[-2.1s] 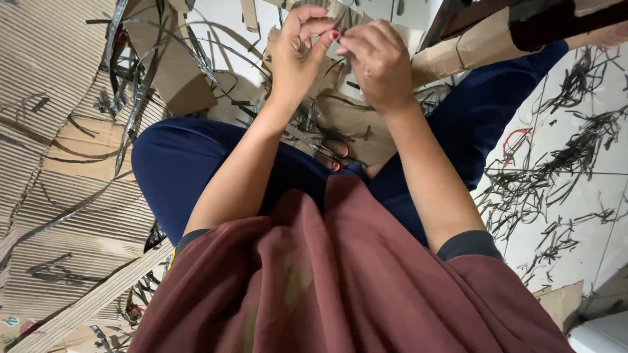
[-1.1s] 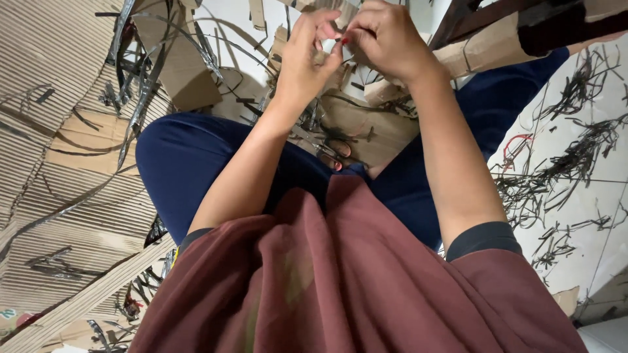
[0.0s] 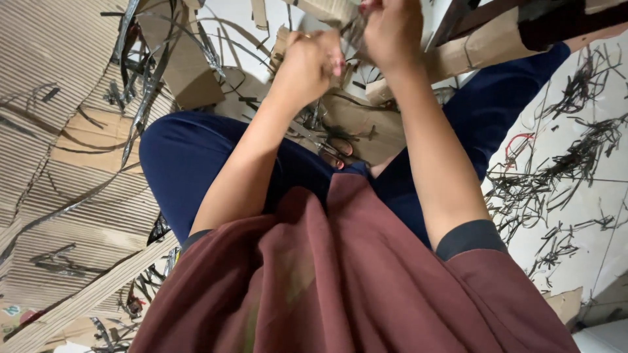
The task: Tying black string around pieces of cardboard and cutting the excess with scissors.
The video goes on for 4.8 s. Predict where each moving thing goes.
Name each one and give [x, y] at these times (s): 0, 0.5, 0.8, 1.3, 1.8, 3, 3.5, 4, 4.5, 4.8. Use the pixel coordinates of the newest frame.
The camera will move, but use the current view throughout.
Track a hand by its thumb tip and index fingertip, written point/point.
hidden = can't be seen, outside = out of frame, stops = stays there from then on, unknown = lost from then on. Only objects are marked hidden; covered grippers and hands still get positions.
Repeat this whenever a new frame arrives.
black plastic string: [350, 34] [346, 22] [350, 9] [352, 12] [348, 12] [344, 16] [352, 18] [343, 36] hidden hidden
left hand: [327, 65]/[339, 61] [345, 49]/[345, 48] [348, 13]/[345, 2] [337, 13]/[341, 13] [340, 7]/outside [348, 24]/[346, 9] [329, 44]/[339, 38] [330, 67]/[326, 77] [309, 90]/[307, 99] [325, 105]/[314, 114]
right hand: [381, 11]/outside [356, 4]/outside outside [357, 11]/[364, 15] [347, 17]/[353, 9] [346, 15]/[342, 17] [364, 11]/[360, 0] [366, 10]/[366, 7] [354, 131]/[352, 126] [346, 151]/[343, 150]

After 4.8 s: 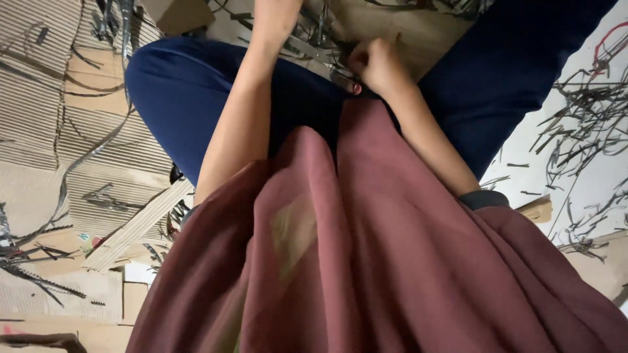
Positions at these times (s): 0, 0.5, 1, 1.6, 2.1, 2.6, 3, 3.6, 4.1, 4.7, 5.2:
scissors with red and black handles: [334, 67] [342, 65] [377, 88] [372, 49] [375, 30] outside outside [359, 89] [353, 85] stops
left hand: [309, 5]/[300, 21] [343, 45]/[305, 45] [294, 0]/outside outside outside outside outside [293, 29]/[295, 28] [319, 46]/[316, 54] [321, 42]/[329, 35] [317, 8]/outside
right hand: [356, 65]/[353, 64] [361, 51]/[358, 56] [385, 94]/[387, 85] [391, 83]/[376, 79] [409, 64]/[370, 72] [369, 20]/[355, 39] [363, 16]/[355, 34] [380, 99]/[375, 86] [367, 89]/[365, 79] [335, 43]/[335, 37] [334, 50]/[329, 50]

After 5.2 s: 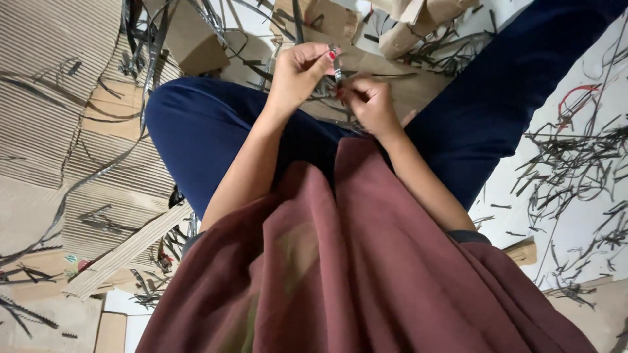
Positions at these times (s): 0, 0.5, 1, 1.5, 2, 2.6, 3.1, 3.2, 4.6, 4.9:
black plastic string: [337, 73] [337, 59] [333, 61] [323, 63] [374, 53] [366, 39] [347, 70] [349, 72] [360, 42] [353, 30]
cardboard wrapping sheet: [400, 8] [400, 8] [400, 8] [400, 8] [400, 8] [400, 8] [400, 8] [400, 8] outside outside
left hand: [331, 58]/[338, 52] [328, 58]/[337, 55] [326, 53]/[332, 58] [288, 23]/[299, 19] [344, 84]/[334, 87] [343, 64]/[354, 62] [332, 61]/[342, 51] [339, 68]/[341, 57] [350, 59]/[351, 42] [346, 28]/outside
right hand: [343, 93]/[338, 93] [345, 57]/[343, 48] [341, 57]/[341, 57] [361, 64]/[361, 63] [380, 33]/[374, 46] [357, 51]/[347, 12] [334, 98]/[333, 42] [334, 95]/[336, 49] [361, 7]/outside [359, 12]/outside

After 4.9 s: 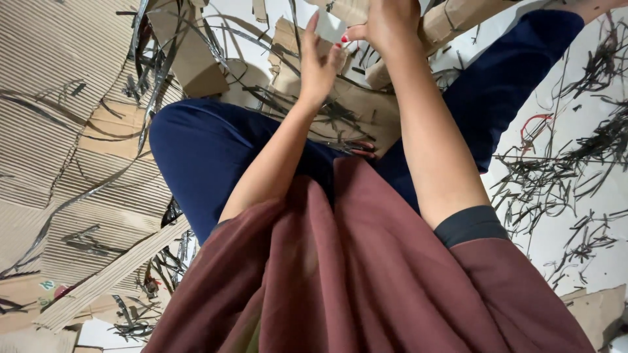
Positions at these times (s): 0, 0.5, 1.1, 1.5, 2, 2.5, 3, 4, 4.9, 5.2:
black plastic string: [342, 49] [358, 51] [353, 56] [354, 21] [373, 11] [367, 14] [367, 26] [376, 34] [375, 15] [377, 21]
cardboard wrapping sheet: [355, 12] [357, 11] [360, 8] [373, 3] [392, 5] [392, 5] [392, 5] [392, 5] hidden hidden
left hand: [335, 48]/[315, 13] [355, 50]/[361, 61] [355, 59]/[362, 62] [358, 29]/[359, 36] [368, 32]/[376, 10] [366, 17]/[369, 10] [360, 19]/[363, 6] [368, 47]/[369, 49] [372, 16]/[376, 14] [381, 30]/[381, 9]
right hand: [348, 32]/[373, 6] [349, 30]/[368, 6] [365, 25]/outside [373, 26]/[372, 4] [379, 33]/[378, 22] [376, 29]/outside [376, 31]/[374, 31] [389, 19]/[381, 20] outside/[386, 1] [391, 14]/outside

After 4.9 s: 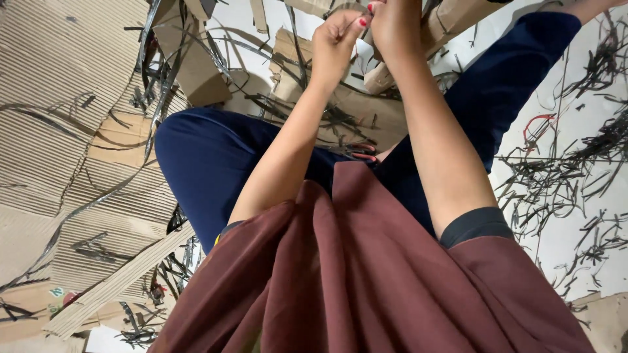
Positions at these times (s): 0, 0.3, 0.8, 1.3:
left hand: [364, 22]/[368, 20] [373, 36]/[372, 16] [367, 25]/[373, 19] [365, 15]/[369, 8]
right hand: [378, 5]/[378, 7] [383, 20]/outside [378, 25]/outside [375, 27]/[372, 26]

